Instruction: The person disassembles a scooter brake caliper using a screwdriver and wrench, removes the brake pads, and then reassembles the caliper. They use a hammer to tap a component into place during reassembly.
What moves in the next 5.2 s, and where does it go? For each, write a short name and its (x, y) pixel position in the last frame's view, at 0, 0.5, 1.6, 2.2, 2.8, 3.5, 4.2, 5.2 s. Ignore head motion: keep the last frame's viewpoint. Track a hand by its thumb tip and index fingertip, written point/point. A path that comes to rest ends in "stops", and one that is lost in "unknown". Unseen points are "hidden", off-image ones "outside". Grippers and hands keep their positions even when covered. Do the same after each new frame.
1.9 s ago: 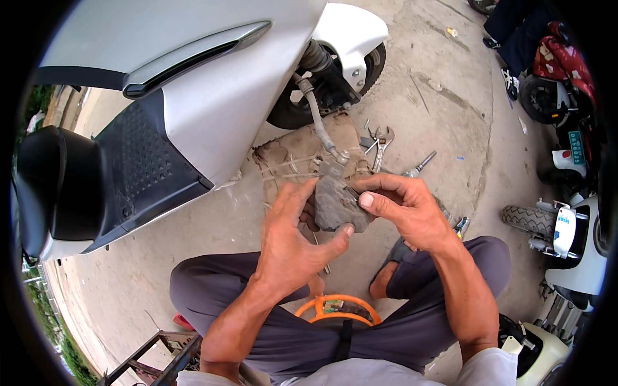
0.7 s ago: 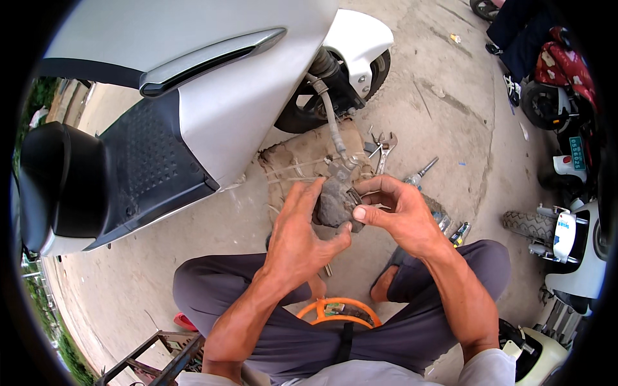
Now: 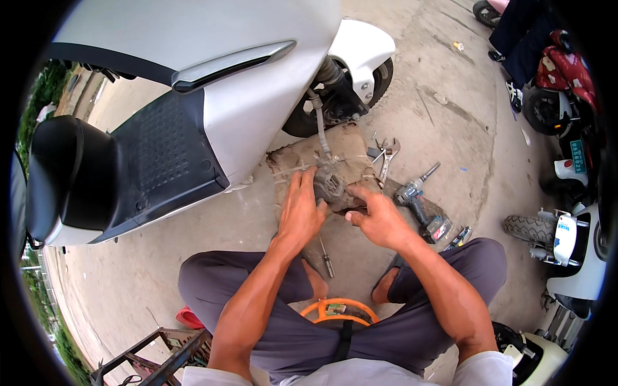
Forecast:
dusty grey brake caliper: (332, 188) (331, 182) (329, 185) (331, 179) (330, 176) (331, 174) (336, 185) hidden
left hand: (327, 201)/(313, 169) (328, 193)/(313, 171) (323, 189)/(313, 178) (325, 177)/(306, 161) (332, 172)/(308, 156) (335, 170)/(315, 162) (343, 175)/(315, 167) (330, 213)/(316, 188)
right hand: (349, 216)/(349, 191) (345, 201)/(348, 182) (339, 197)/(342, 180) (345, 182)/(346, 178) (345, 184)/(344, 177) (378, 184)/(382, 180) (328, 268)/(331, 263) (348, 244)/(360, 242)

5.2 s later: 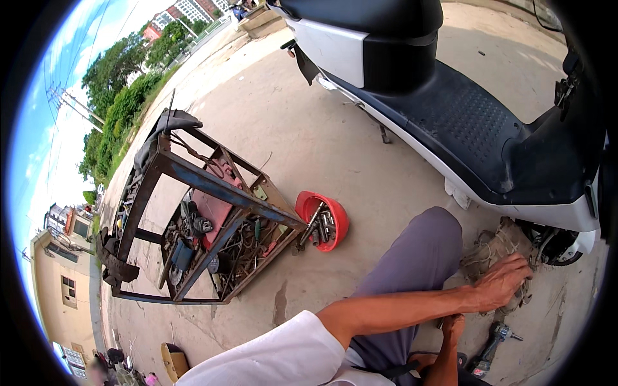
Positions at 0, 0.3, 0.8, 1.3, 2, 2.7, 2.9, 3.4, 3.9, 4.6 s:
dusty grey brake caliper: hidden hidden hidden hidden hidden (520, 283) (520, 283) (520, 283) (508, 279) (506, 277)
L-shaped metal socket wrench: hidden hidden hidden hidden hidden (99, 191) (178, 165) (506, 333) (500, 317) (500, 308)
left hand: (511, 287)/(523, 268) (448, 284)/(460, 274) (276, 245)/(269, 229) (232, 246)/(215, 230) (131, 197)/(129, 197) (107, 190)/(106, 183) (179, 215)/(186, 214) (485, 321)/(501, 312) (501, 294)/(507, 258) (498, 292)/(503, 256)
right hand: (442, 312)/(445, 320) (448, 290)/(451, 299) (453, 250)/(458, 259) (452, 254)/(457, 262) (447, 294)/(449, 300) (473, 294)/(476, 291) (477, 286)/(477, 280) (501, 331)/(498, 322) (491, 325)/(485, 317) (492, 316)/(484, 309)

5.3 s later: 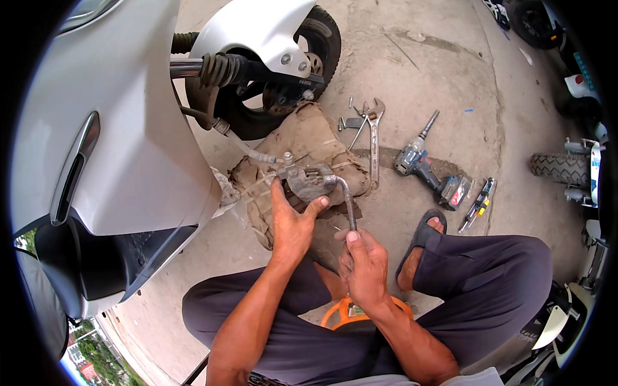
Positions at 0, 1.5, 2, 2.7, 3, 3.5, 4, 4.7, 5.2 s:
dusty grey brake caliper: (310, 181) (314, 181) (313, 184) (303, 227) (305, 229) (305, 228) (308, 225) (311, 223) (322, 214)
L-shaped metal socket wrench: (350, 208) (359, 204) (362, 213) (353, 232) (367, 228) (395, 219) (395, 215) (364, 238) (380, 248)
left hand: (327, 199)/(284, 177) (328, 200)/(282, 171) (325, 206)/(293, 168) (271, 198)/(309, 191) (269, 199)/(309, 192) (267, 199)/(307, 193) (270, 198)/(311, 195) (275, 198)/(310, 195) (287, 188)/(317, 179)
right hand: (354, 231)/(339, 239) (358, 234)/(354, 231) (359, 240)/(359, 233) (367, 268)/(365, 248) (370, 279)/(374, 247) (361, 286)/(363, 255) (372, 275)/(375, 244) (381, 263)/(384, 235) (389, 285)/(378, 267)

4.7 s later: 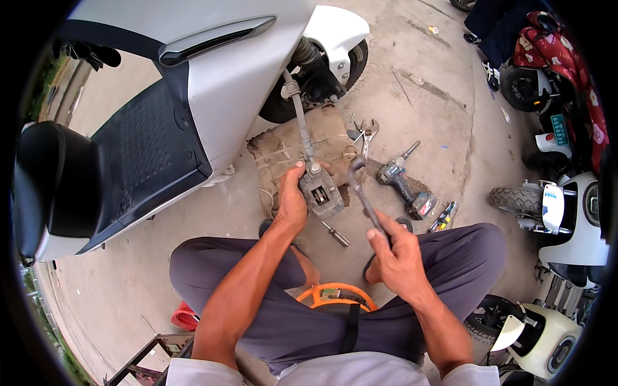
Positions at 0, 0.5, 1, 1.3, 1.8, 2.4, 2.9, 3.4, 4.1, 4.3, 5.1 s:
dusty grey brake caliper: (321, 193) (331, 188) (338, 185) (337, 184) (339, 182) (336, 186) (337, 182) (342, 199) (341, 200) (337, 198) (333, 196)
L-shaped metal socket wrench: (368, 206) (379, 213) (375, 220) (375, 222) (375, 226) (364, 213) (387, 212) (404, 209) (406, 201) (382, 182) (357, 174)
left hand: (296, 166)/(323, 172) (310, 160)/(329, 162) (317, 159)/(317, 156) (317, 161)/(304, 163) (322, 159)/(305, 162) (323, 161)/(305, 163) (314, 165)/(311, 163) (306, 174)/(320, 173) (315, 176)/(326, 168) (320, 175)/(326, 168) (336, 183)/(319, 177)
right hand: (380, 224)/(381, 206) (387, 240)/(374, 232) (377, 248)/(375, 249) (374, 246)/(373, 248) (369, 246)/(372, 246) (365, 237)/(369, 236) (381, 240)/(376, 244) (397, 232)/(384, 241) (373, 234)/(378, 227) (362, 213)/(369, 201) (350, 210)/(353, 208)

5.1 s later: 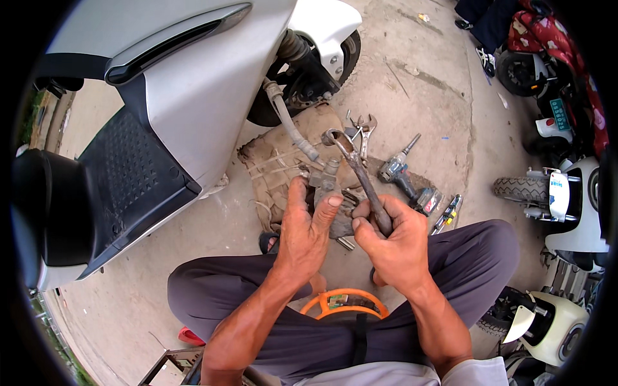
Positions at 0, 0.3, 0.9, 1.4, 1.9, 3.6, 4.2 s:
dusty grey brake caliper: (339, 207) (340, 205) (338, 202) (334, 199) (335, 198) (300, 176) (302, 177)
L-shaped metal socket wrench: (365, 180) (367, 179) (355, 182) (351, 175) (386, 173) (369, 220) (369, 220)
screwdriver with dark handle: (342, 240) (342, 240) (342, 240) (342, 240) (342, 240) (334, 228) (333, 222)
left hand: (342, 193)/(322, 184) (346, 191)/(325, 180) (346, 193)/(324, 177) (344, 195)/(320, 180) (334, 183)/(311, 171) (270, 160)/(279, 159) (274, 162)/(281, 166)
right hand: (358, 221)/(362, 218) (361, 219)/(365, 215) (357, 217)/(356, 205) (353, 216)/(351, 208) (373, 200)/(378, 197) (336, 247)/(342, 225) (332, 244)/(336, 220)

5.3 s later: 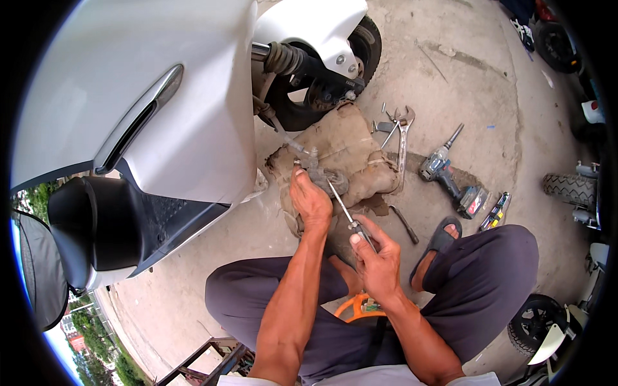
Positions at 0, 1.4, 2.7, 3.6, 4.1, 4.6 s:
screwdriver with dark handle: (352, 224) (361, 237) (372, 225) (365, 234) (357, 237) (350, 238)
right hand: (352, 240)/(353, 223) (372, 256)/(370, 233) (382, 244)/(377, 220) (374, 250)/(376, 231) (365, 255)/(367, 231) (354, 255)/(359, 233)

